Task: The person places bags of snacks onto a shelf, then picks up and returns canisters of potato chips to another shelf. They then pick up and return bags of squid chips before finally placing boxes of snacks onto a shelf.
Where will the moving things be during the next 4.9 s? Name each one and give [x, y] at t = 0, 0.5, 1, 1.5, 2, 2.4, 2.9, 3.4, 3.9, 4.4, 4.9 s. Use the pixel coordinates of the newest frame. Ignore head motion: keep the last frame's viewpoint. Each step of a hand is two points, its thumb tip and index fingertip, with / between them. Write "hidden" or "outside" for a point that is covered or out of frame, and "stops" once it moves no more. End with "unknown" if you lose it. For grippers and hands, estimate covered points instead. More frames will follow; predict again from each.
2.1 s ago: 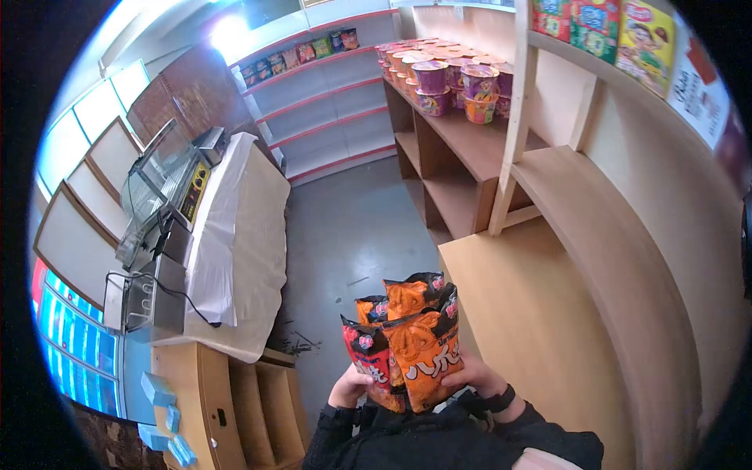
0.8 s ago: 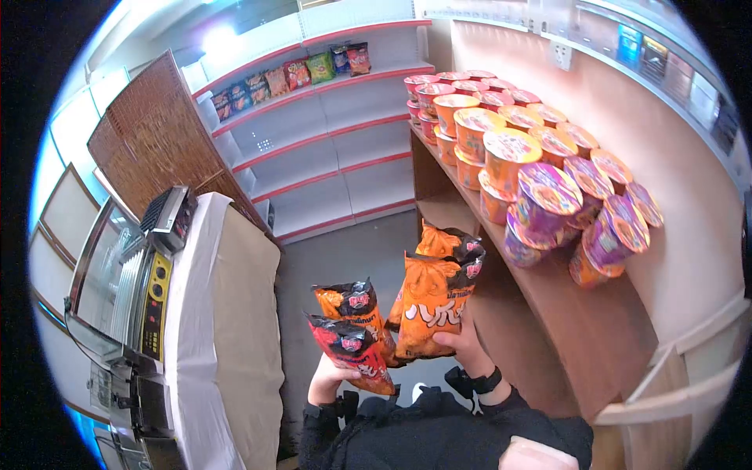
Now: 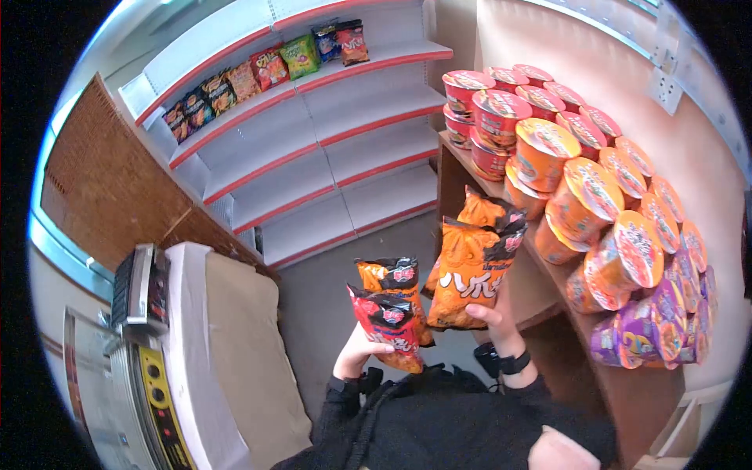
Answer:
pair of orange snack bags: [472, 264] [400, 172] [364, 104] [368, 57] [376, 37] [382, 30] [382, 35] [376, 29] [365, 22] stops
red and orange snack bag pair: [389, 315] [336, 259] [299, 168] [312, 115] [317, 93] [326, 89] [332, 85] [328, 83] [343, 66] [389, 42] [385, 33]
left hand: [396, 350]/[396, 304] [342, 286]/[342, 253] [301, 185]/[304, 169] [311, 123]/[321, 116] [310, 104]/[320, 95] [316, 98]/[324, 93] [324, 97]/[329, 87] [324, 91]/[330, 86] [344, 76]/[347, 70] [349, 74]/[350, 61] [328, 96]/[335, 88]
right hand: [469, 308]/[481, 255] [404, 205]/[422, 171] [363, 125]/[380, 105] [366, 77]/[386, 60] [381, 47]/[395, 37] [386, 34]/[394, 23] [386, 38]/[390, 32] [384, 36]/[387, 30] [351, 69]/[352, 48] [379, 57]/[390, 47] [383, 39]/[389, 29]

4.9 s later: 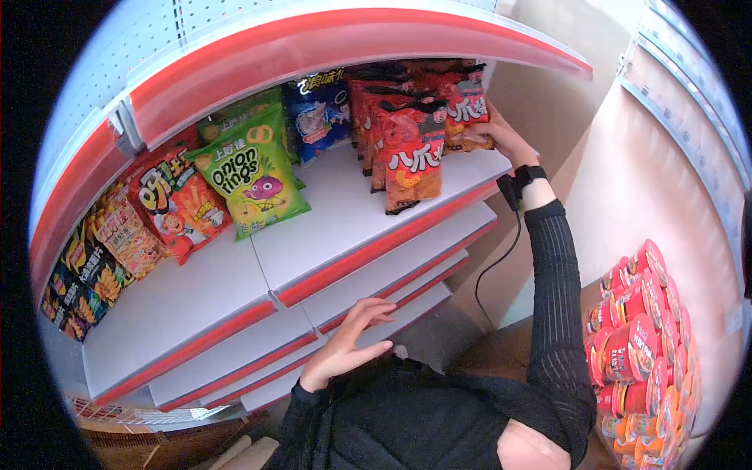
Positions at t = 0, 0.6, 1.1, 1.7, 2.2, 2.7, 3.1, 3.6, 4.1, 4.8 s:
left hand: [392, 345]/[396, 307] [369, 361]/[374, 335] [409, 379]/[421, 365] outside outside outside unknown
right hand: [467, 130]/[468, 99] [478, 125]/[486, 104] [458, 325]/[462, 301] outside outside unknown

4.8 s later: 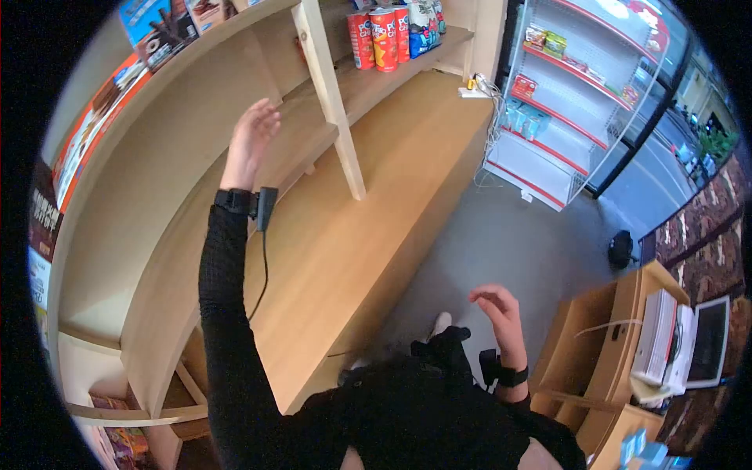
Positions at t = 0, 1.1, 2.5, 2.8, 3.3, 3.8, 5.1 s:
single orange snack bag: hidden [316, 52] [364, 382] [367, 442] outside outside hidden
left hand: [260, 109]/[268, 100] [322, 66]/[315, 67] [411, 376]/[378, 385] [414, 423]/[389, 432] outside outside unknown
right hand: [479, 302]/[474, 295] [456, 138]/[452, 134] [413, 299]/[409, 306] [391, 364]/[387, 376] [304, 460]/[303, 469] outside unknown

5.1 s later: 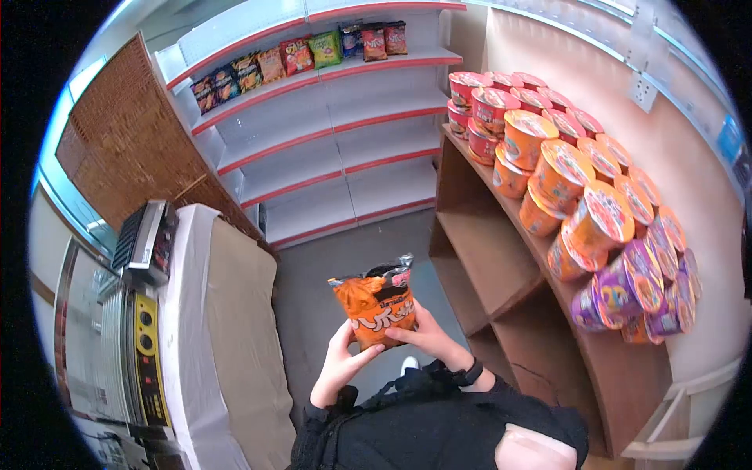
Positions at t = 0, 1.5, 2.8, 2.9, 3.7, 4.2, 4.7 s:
single orange snack bag: [378, 308] [397, 63] [392, 46] [392, 46] hidden hidden hidden
left hand: [382, 347]/[371, 323] [341, 130]/[343, 127] [331, 119]/[337, 120] [336, 120]/[341, 120] [310, 240]/[312, 252] [381, 339]/[385, 351] [419, 439]/[420, 448]
right hand: [386, 332]/[387, 298] [401, 70]/[410, 67] [371, 94]/[373, 90] [363, 106]/[365, 103] [286, 286]/[292, 287] [353, 359]/[362, 359] [395, 469]/[403, 468]

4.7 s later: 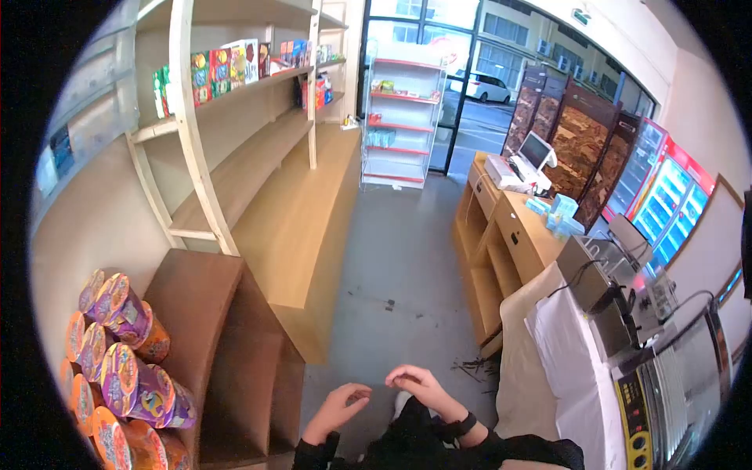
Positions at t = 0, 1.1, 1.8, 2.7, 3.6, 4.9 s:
red potato chip canister with lid tab: hidden [318, 94] [318, 94] [318, 94] [318, 94] [333, 113]
red potato chip canister: hidden hidden [320, 94] [320, 94] [320, 94] [334, 109]
left hand: [366, 401]/[368, 391] [371, 215]/[373, 214] [395, 170]/[395, 171] [386, 136]/[386, 137] [341, 115]/[337, 113] [345, 116]/[331, 118]
right hand: [396, 382]/[388, 381] [388, 200]/[384, 199] [407, 156]/[404, 155] [402, 136]/[400, 136] [356, 119]/[354, 119] [342, 118]/[330, 114]

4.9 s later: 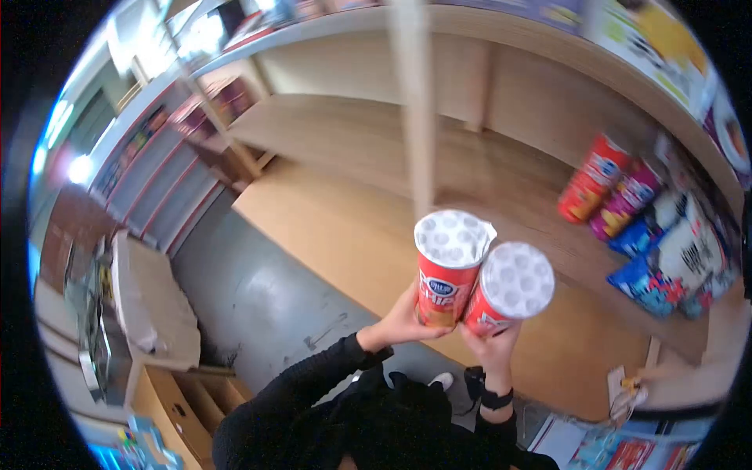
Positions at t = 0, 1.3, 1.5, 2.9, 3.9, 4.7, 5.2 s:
red potato chip canister with lid tab: [447, 273] [171, 252] [168, 228] [150, 197] [143, 179] [147, 162] [155, 153]
red potato chip canister: [505, 294] [182, 233] [181, 211] [155, 184] [153, 162] [162, 132] [167, 111]
left hand: [449, 333]/[442, 272] [189, 263]/[183, 258] [183, 239]/[177, 235] [158, 201]/[156, 203] [148, 181]/[148, 184] [149, 166]/[149, 166] [155, 158]/[156, 155]
right hand: [461, 324]/[510, 287] [190, 257]/[192, 234] [185, 234]/[189, 214] [156, 195]/[160, 186] [151, 172]/[156, 165] [159, 138]/[165, 132] [165, 118]/[169, 111]

